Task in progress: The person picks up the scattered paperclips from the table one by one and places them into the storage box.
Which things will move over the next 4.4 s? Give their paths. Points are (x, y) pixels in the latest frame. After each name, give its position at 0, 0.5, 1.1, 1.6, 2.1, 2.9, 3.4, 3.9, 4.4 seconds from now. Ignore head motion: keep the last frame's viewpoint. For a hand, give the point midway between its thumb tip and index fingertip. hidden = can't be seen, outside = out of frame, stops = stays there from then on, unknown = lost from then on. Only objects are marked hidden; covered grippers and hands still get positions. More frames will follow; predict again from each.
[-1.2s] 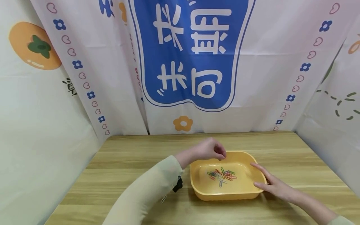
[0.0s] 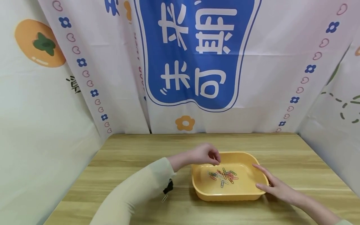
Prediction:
white paperclip: (165, 198) (165, 198) (165, 198) (165, 198) (167, 198) (167, 197) (167, 198) (165, 199) (165, 184)
left hand: (213, 164) (184, 168) (160, 182) (159, 199) (163, 199) (161, 197) (160, 198) (158, 198) (160, 185)

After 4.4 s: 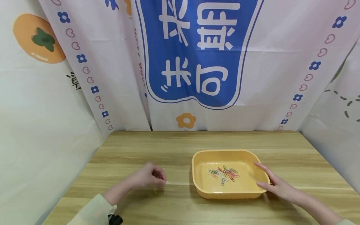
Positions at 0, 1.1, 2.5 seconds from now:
white paperclip: (166, 182) (190, 149) hidden
left hand: (160, 182) (184, 147) unknown

